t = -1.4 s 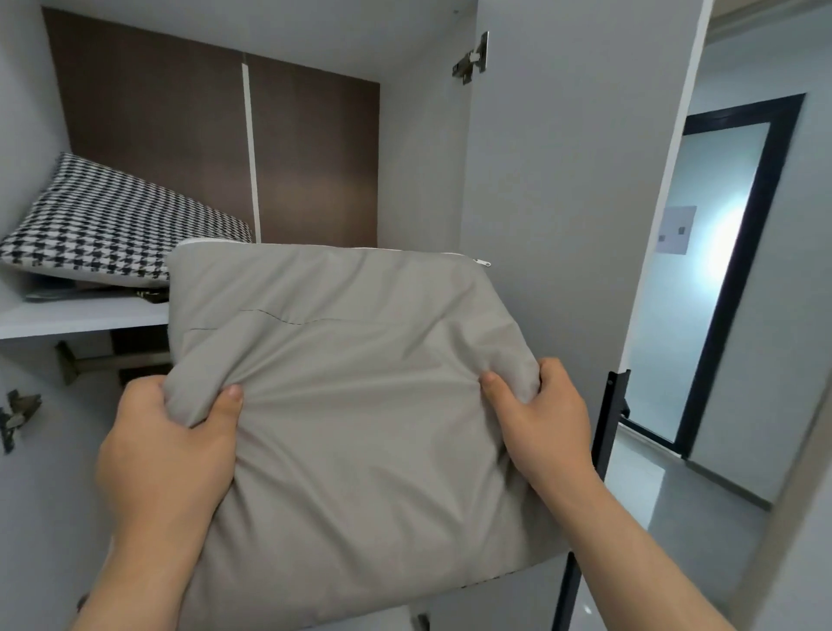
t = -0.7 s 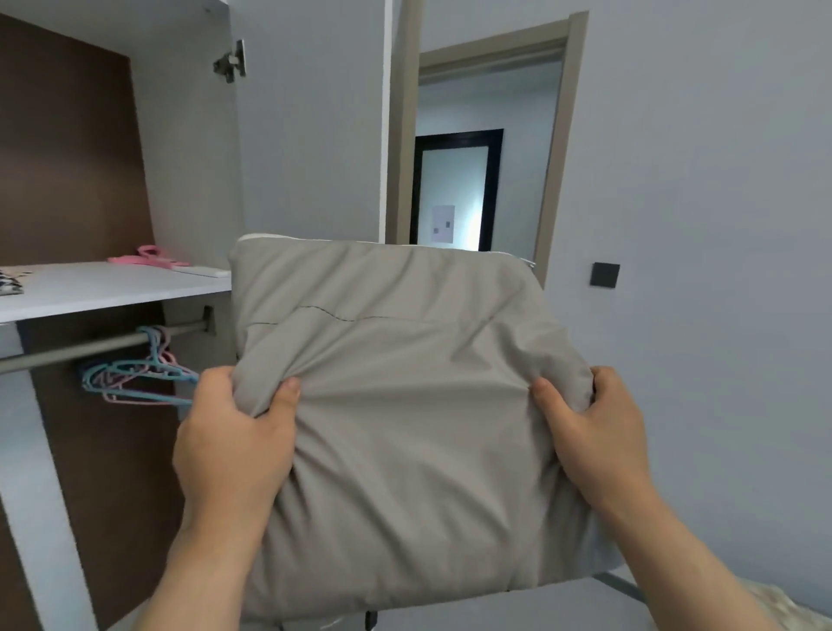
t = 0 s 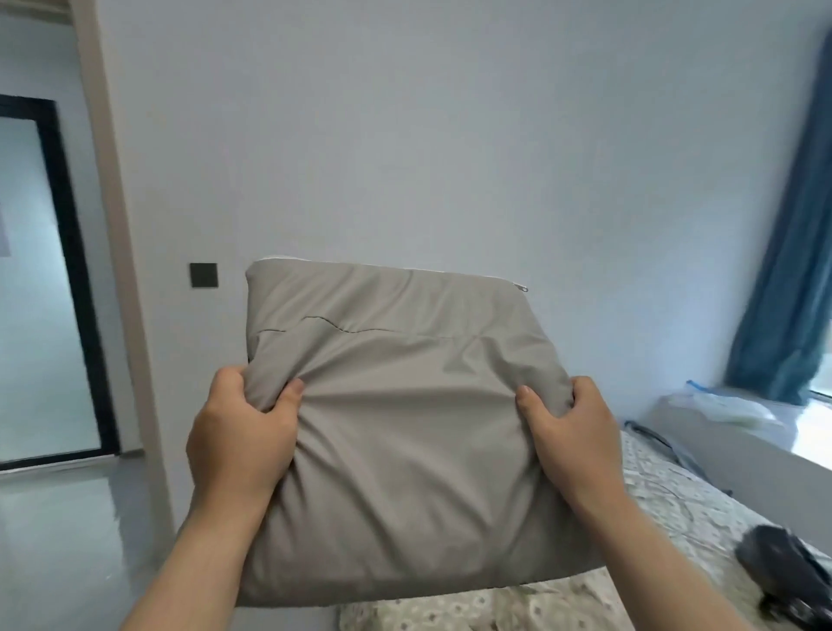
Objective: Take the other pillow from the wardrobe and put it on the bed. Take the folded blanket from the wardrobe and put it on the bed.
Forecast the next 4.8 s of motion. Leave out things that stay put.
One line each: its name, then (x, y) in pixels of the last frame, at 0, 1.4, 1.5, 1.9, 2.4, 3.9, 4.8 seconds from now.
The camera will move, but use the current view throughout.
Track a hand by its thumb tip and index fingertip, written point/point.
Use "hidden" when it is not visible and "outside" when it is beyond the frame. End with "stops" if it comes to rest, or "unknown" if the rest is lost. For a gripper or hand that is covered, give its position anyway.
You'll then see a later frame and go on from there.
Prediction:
grey pillow: (413, 436) outside hidden hidden outside hidden hidden
left hand: (295, 373)/(261, 381) outside outside outside outside outside (24, 458)/(35, 406)

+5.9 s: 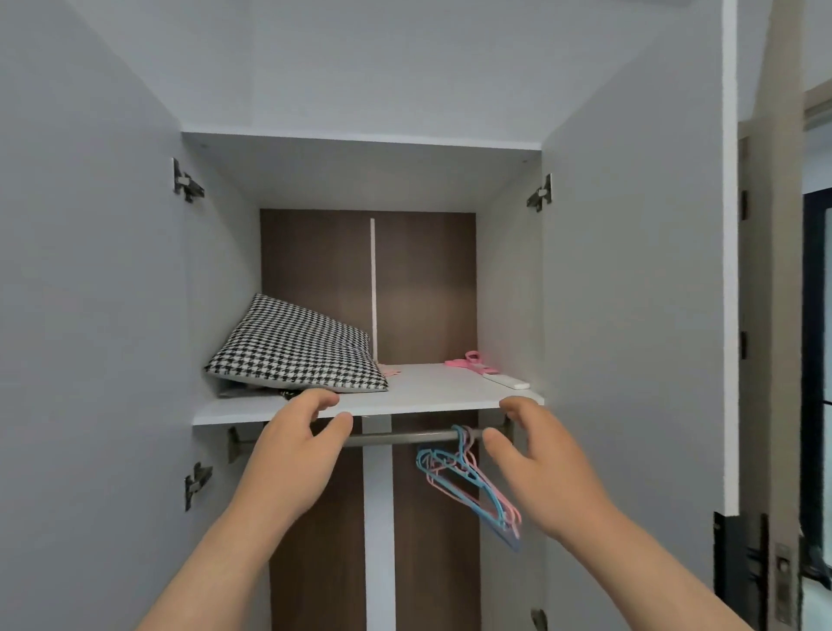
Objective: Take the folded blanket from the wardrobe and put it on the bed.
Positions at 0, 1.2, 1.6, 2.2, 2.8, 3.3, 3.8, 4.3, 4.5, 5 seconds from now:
black and white houndstooth pillow: (299, 350) (299, 350) (304, 344) (304, 332) (321, 318) (346, 353) (374, 411) (316, 462) (278, 504) outside
left hand: (344, 408)/(340, 388) (270, 336)/(249, 337) (276, 329)/(243, 343) (270, 326)/(258, 330) (286, 302)/(273, 309) (291, 345)/(279, 356) (296, 410)/(282, 420) (201, 465)/(182, 488) (134, 517)/(106, 553) unknown
right hand: (485, 426)/(491, 393) (340, 341)/(355, 349) (332, 343)/(351, 360) (340, 329)/(350, 335) (368, 313)/(383, 320) (388, 347)/(410, 359) (409, 403)/(426, 413) (367, 440)/(390, 443) (348, 467)/(374, 456) outside

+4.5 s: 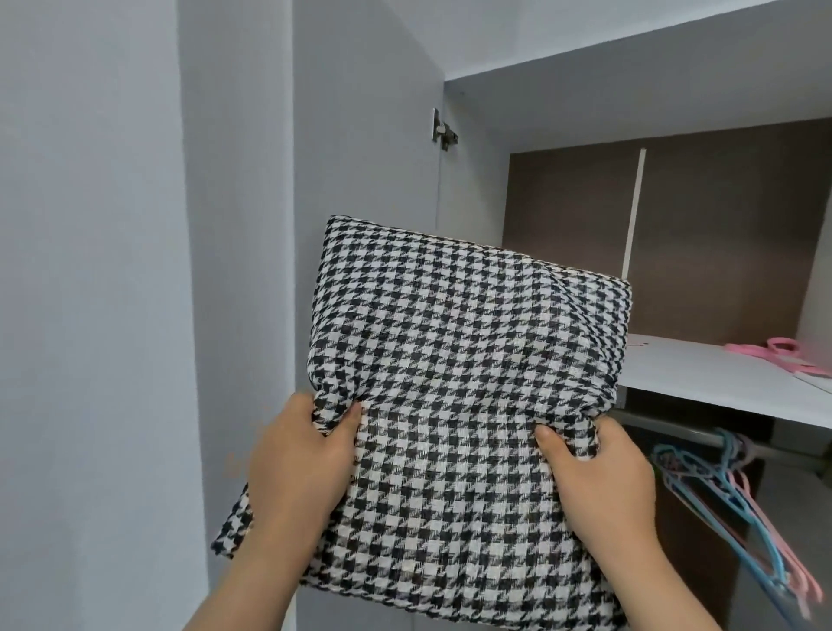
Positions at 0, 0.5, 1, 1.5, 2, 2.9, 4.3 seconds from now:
black and white houndstooth pillow: (452, 424) (161, 510) hidden hidden hidden hidden hidden
left hand: (356, 393)/(338, 411) outside unknown
right hand: (539, 421)/(575, 421) (311, 484)/(351, 492) outside unknown

